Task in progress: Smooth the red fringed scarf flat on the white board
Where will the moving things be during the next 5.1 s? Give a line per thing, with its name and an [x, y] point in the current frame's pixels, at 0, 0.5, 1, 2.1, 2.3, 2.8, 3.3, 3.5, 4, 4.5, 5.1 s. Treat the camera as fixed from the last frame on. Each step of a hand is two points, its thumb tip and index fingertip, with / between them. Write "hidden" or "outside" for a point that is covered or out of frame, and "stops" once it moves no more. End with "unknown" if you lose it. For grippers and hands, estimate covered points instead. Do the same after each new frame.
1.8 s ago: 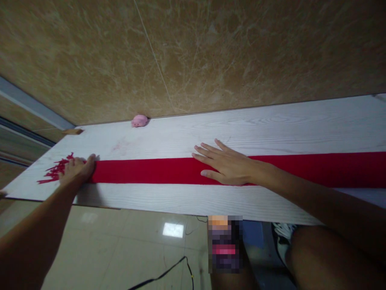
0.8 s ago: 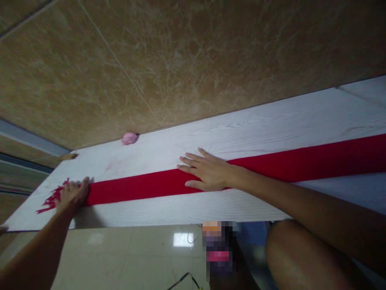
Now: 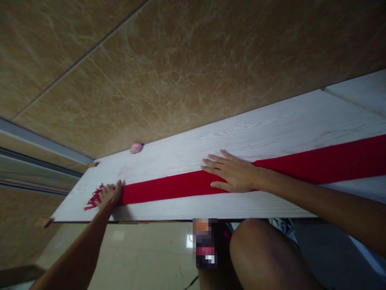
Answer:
red fringed scarf: [256, 174] [256, 174] [256, 174] [256, 174] [243, 171] [243, 171] [242, 171] [242, 171] [242, 171] [240, 172] [238, 174]
left hand: [122, 181]/[109, 185] [158, 174]/[145, 178] [126, 189]/[134, 186] [146, 203]/[150, 200] [152, 197]/[156, 193] [151, 183]/[156, 179] [153, 193]/[161, 185] [163, 195]/[170, 186] [167, 188]/[169, 186] [143, 191]/[146, 181] [170, 188]/[167, 175]
right hand: [210, 187]/[201, 170] [301, 174]/[280, 153] [309, 144]/[295, 125] [161, 190]/[154, 181] [162, 189]/[155, 181] [160, 192]/[166, 186] [162, 179]/[163, 182] [161, 179]/[162, 181] [163, 177]/[157, 180] [166, 182]/[160, 173] [171, 178]/[162, 170]

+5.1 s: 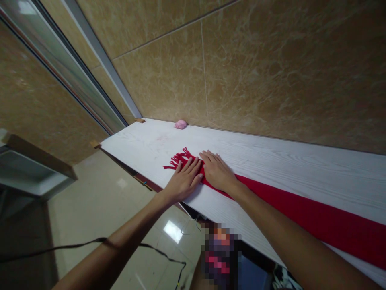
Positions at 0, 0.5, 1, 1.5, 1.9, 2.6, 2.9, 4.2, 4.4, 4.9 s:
red fringed scarf: [280, 206] [312, 217] [350, 234] [350, 234] [350, 234] [350, 234] [350, 234] [335, 228] stops
left hand: [202, 175]/[202, 162] [192, 170]/[193, 158] [212, 174]/[216, 162] [225, 187]/[228, 169] [225, 187]/[230, 171] [225, 188]/[232, 172] [225, 189]/[232, 172] [209, 187]/[223, 176] [207, 183]/[223, 175] [188, 170]/[209, 162]
right hand: [206, 167]/[199, 155] [205, 165]/[198, 155] [225, 185]/[226, 168] [229, 191]/[229, 173] [229, 192]/[229, 172] [229, 191]/[230, 171] [228, 191]/[229, 172] [232, 195]/[223, 181] [231, 195]/[221, 184] [239, 195]/[223, 179]

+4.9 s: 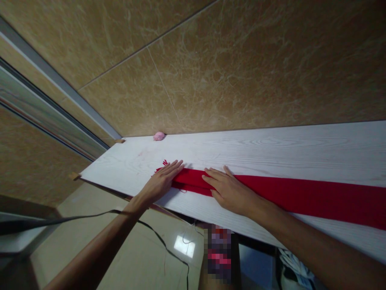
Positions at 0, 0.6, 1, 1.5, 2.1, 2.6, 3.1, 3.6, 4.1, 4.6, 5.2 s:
red fringed scarf: [283, 194] [278, 193] [272, 193] [268, 192] [269, 193] [267, 193] [266, 193] [263, 192] [260, 191] [260, 190] [268, 192]
left hand: [168, 178]/[185, 166] [166, 180]/[174, 172] [163, 186]/[167, 185] [166, 188]/[171, 182] [172, 187]/[177, 185] [167, 185]/[170, 182] [165, 188]/[169, 185] [164, 189]/[168, 186] [163, 190]/[169, 186] [164, 188]/[168, 186] [198, 178]/[200, 163]
right hand: [214, 189]/[199, 178] [214, 192]/[199, 180] [213, 194]/[197, 184] [214, 194]/[198, 185] [215, 193]/[198, 184] [218, 193]/[199, 186] [218, 193]/[199, 186] [218, 192]/[199, 186] [217, 194]/[198, 188] [209, 202]/[198, 188] [209, 202]/[197, 189]

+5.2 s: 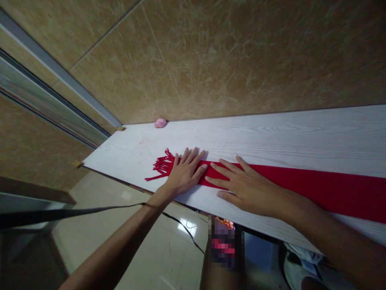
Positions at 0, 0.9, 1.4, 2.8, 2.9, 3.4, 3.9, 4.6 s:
red fringed scarf: [289, 186] [339, 192] stops
left hand: [204, 168]/[206, 152] [224, 181]/[227, 161] [228, 186]/[225, 160] [255, 184]/[251, 161] stops
right hand: [216, 194]/[203, 180] [241, 185]/[231, 166] [241, 193]/[231, 169] [254, 188]/[249, 164] stops

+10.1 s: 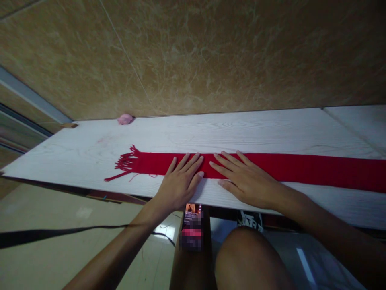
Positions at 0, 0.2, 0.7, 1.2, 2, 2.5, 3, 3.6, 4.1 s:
red fringed scarf: [271, 167] [271, 167] [271, 167] [271, 167] [253, 169] [262, 167] stops
left hand: [202, 175]/[202, 159] [202, 172]/[203, 157] [214, 172]/[214, 150] [187, 169]/[188, 154] [123, 154]/[128, 154] [127, 153]/[134, 153] [162, 161]/[163, 148] stops
right hand: [215, 184]/[208, 165] [215, 181]/[208, 163] [215, 174]/[209, 157] stops

